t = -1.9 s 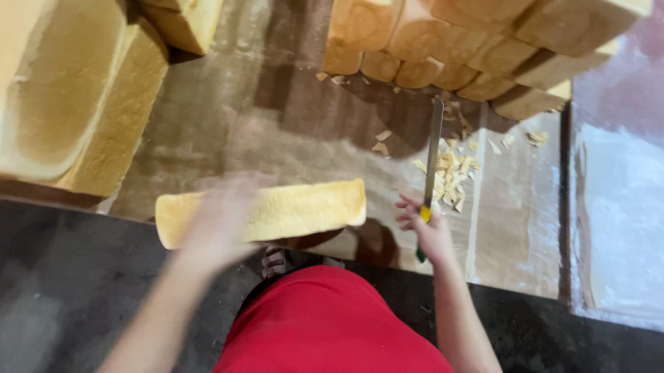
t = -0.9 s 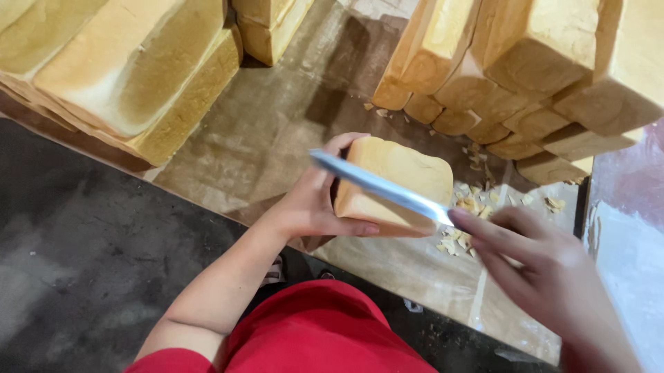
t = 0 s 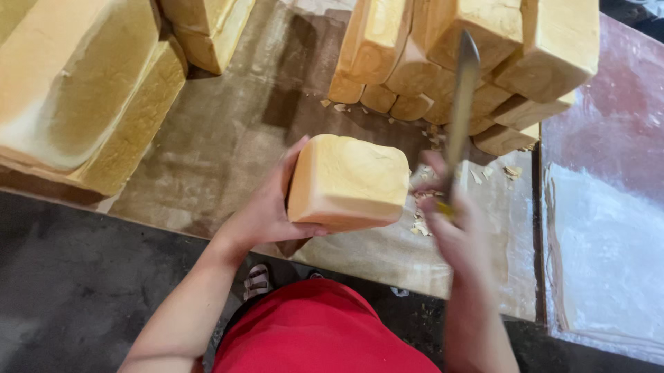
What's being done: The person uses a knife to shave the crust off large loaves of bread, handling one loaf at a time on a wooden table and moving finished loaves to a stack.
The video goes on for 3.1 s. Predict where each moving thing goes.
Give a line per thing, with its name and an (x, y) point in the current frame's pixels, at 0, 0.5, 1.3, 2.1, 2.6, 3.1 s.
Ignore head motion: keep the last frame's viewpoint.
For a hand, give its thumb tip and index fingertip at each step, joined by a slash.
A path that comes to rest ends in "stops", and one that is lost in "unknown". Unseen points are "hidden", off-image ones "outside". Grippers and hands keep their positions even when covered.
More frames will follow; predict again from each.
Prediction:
slim golden bread loaf: (348, 184) (288, 202) (289, 201) (258, 186) (172, 131) (112, 101)
long knife with green and yellow handle: (456, 140) (438, 199) (427, 178) (386, 195) (354, 159) (354, 159)
left hand: (325, 234)/(306, 139) (335, 221)/(329, 178) (220, 230)/(211, 217) (261, 277)/(228, 215) (150, 202)/(133, 198) (85, 162)/(80, 157)
right hand: (423, 202)/(422, 188) (424, 220)/(421, 211) (408, 203)/(408, 194) (390, 207)/(393, 193) (222, 90)/(242, 63) (306, 14)/outside

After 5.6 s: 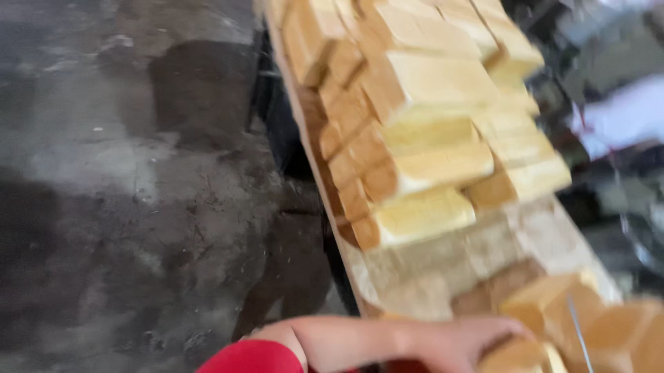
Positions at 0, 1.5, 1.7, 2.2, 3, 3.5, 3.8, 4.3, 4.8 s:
long knife with green and yellow handle: (581, 342) outside (454, 341) (459, 341) (543, 330) (552, 298) (522, 351) (457, 304) (457, 320)
thick golden bread loaf: (519, 357) (401, 298) (397, 293) (396, 285) (398, 289) (395, 294) (384, 258) (338, 273) (361, 269)
left hand: outside/(526, 334) (465, 325)/(482, 258) (470, 319)/(483, 258) (471, 311)/(480, 253) (476, 324)/(485, 261) (461, 333)/(480, 268) (469, 305)/(488, 231) (396, 324)/(433, 300) (412, 249)/(408, 204)
right hand: (535, 347)/(538, 319) outside outside outside (529, 346)/(531, 347) (521, 326)/(515, 317) (513, 337)/(511, 335) (442, 316)/(447, 314) (424, 321)/(431, 304)

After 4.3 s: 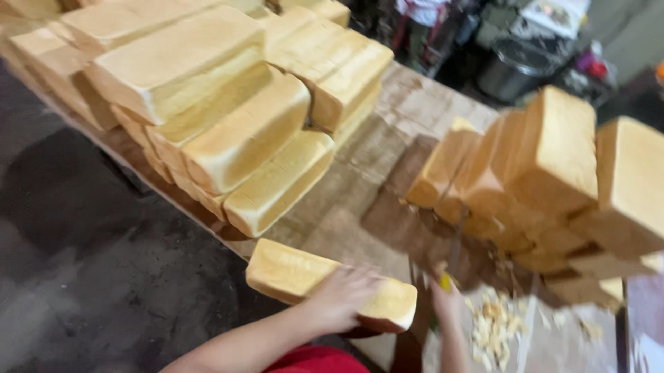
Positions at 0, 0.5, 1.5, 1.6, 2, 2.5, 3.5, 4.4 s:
long knife with green and yellow handle: (451, 259) (454, 277) (482, 241) (486, 237) (500, 219) (436, 209) hidden hidden
thick golden bread loaf: (330, 286) (350, 276) (423, 258) (419, 259) (411, 256) (398, 249) (399, 257) (403, 257)
left hand: (361, 317)/(380, 278) (315, 248)/(297, 209) (246, 40)/(165, 12) outside (327, 212)/(366, 212) (365, 77)/(378, 102) (392, 284)/(386, 207) (384, 289)/(388, 217)
right hand: (433, 280)/(439, 275) (414, 294)/(416, 274) (469, 231)/(477, 215) (477, 228)/(485, 213) (406, 228)/(411, 216) (434, 246)/(445, 234) (480, 310)/(476, 281) (547, 338)/(559, 313)

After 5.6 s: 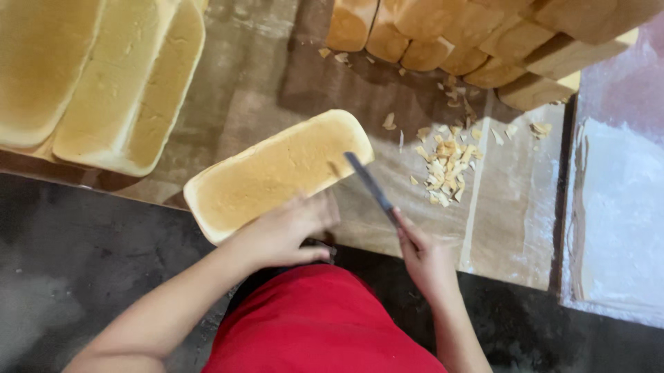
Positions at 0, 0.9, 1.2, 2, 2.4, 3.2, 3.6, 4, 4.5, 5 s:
long knife with green and yellow handle: (382, 201) (337, 201) (402, 152) (414, 175) (368, 231) (393, 151) (416, 138) (375, 213) (364, 224) (373, 183)
thick golden bread loaf: (278, 174) (280, 179) (283, 179) (300, 168) (301, 166) (293, 168) (303, 182) (289, 187) (288, 186) (294, 180)
left hand: (322, 244)/(323, 195) (296, 184)/(283, 162) (240, 254)/(211, 205) (244, 228)/(223, 196) (303, 237)/(301, 194) (239, 202)/(209, 154) (230, 178)/(214, 144) (327, 235)/(319, 194) (329, 209)/(321, 183) (326, 136)/(322, 137)
right hand: (399, 234)/(397, 211) (362, 232)/(357, 209) (395, 175)/(394, 171) (412, 200)/(411, 193) (388, 255)/(385, 233) (375, 178)/(390, 163) (401, 151)/(399, 142) (397, 240)/(397, 218) (381, 252)/(378, 230) (386, 208)/(387, 189)

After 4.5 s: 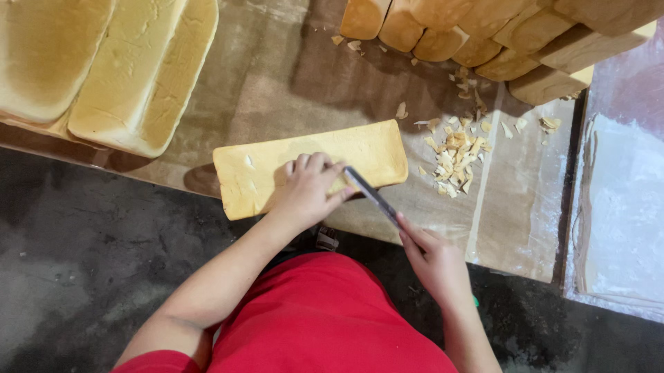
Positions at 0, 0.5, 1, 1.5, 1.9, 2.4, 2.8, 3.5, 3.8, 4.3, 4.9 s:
long knife with green and yellow handle: (386, 209) (394, 168) (406, 179) (396, 184) (428, 222) (419, 227) (435, 228) (327, 216) (297, 216) (435, 143) (423, 128)
thick golden bread loaf: (309, 168) (313, 161) (324, 165) (314, 171) (305, 160) (302, 166) (309, 170) (325, 155) (321, 153) (317, 155) (315, 176)
left hand: (351, 193)/(343, 166) (349, 118)/(345, 119) (366, 123)/(360, 123) (362, 131)/(354, 131) (365, 208)/(369, 189) (368, 210)/(371, 181) (369, 249)/(380, 224) (237, 221)/(229, 191) (237, 227)/(225, 192) (208, 245)/(174, 184) (247, 187)/(222, 167)
right hand: (402, 237)/(400, 216) (407, 195)/(408, 175) (415, 205)/(418, 189) (404, 206)/(404, 186) (445, 253)/(444, 232) (434, 255)/(433, 234) (420, 210)/(436, 182) (358, 227)/(349, 208) (319, 230)/(304, 208) (402, 189)/(419, 162) (412, 139)/(409, 144)

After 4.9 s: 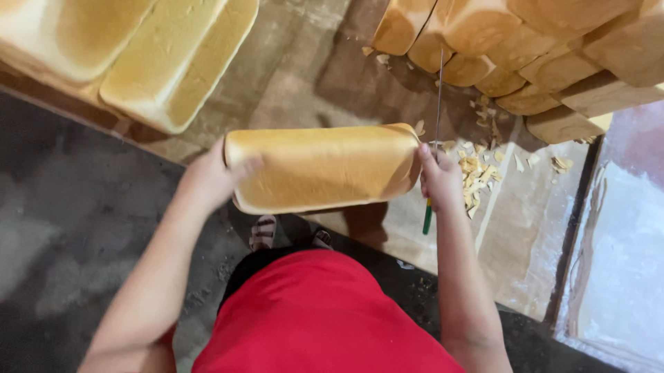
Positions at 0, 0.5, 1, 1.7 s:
long knife with green and yellow handle: (436, 140) (420, 172) (412, 177) (398, 187)
thick golden bread loaf: (324, 168) (314, 155) (305, 158) (318, 138)
left hand: (257, 165)/(236, 143) (257, 207)/(246, 164) (250, 197)/(218, 125) (127, 119)/(123, 112)
right hand: (424, 148)/(419, 154) (425, 187)/(431, 175) (376, 179)/(395, 142) (350, 87)/(364, 72)

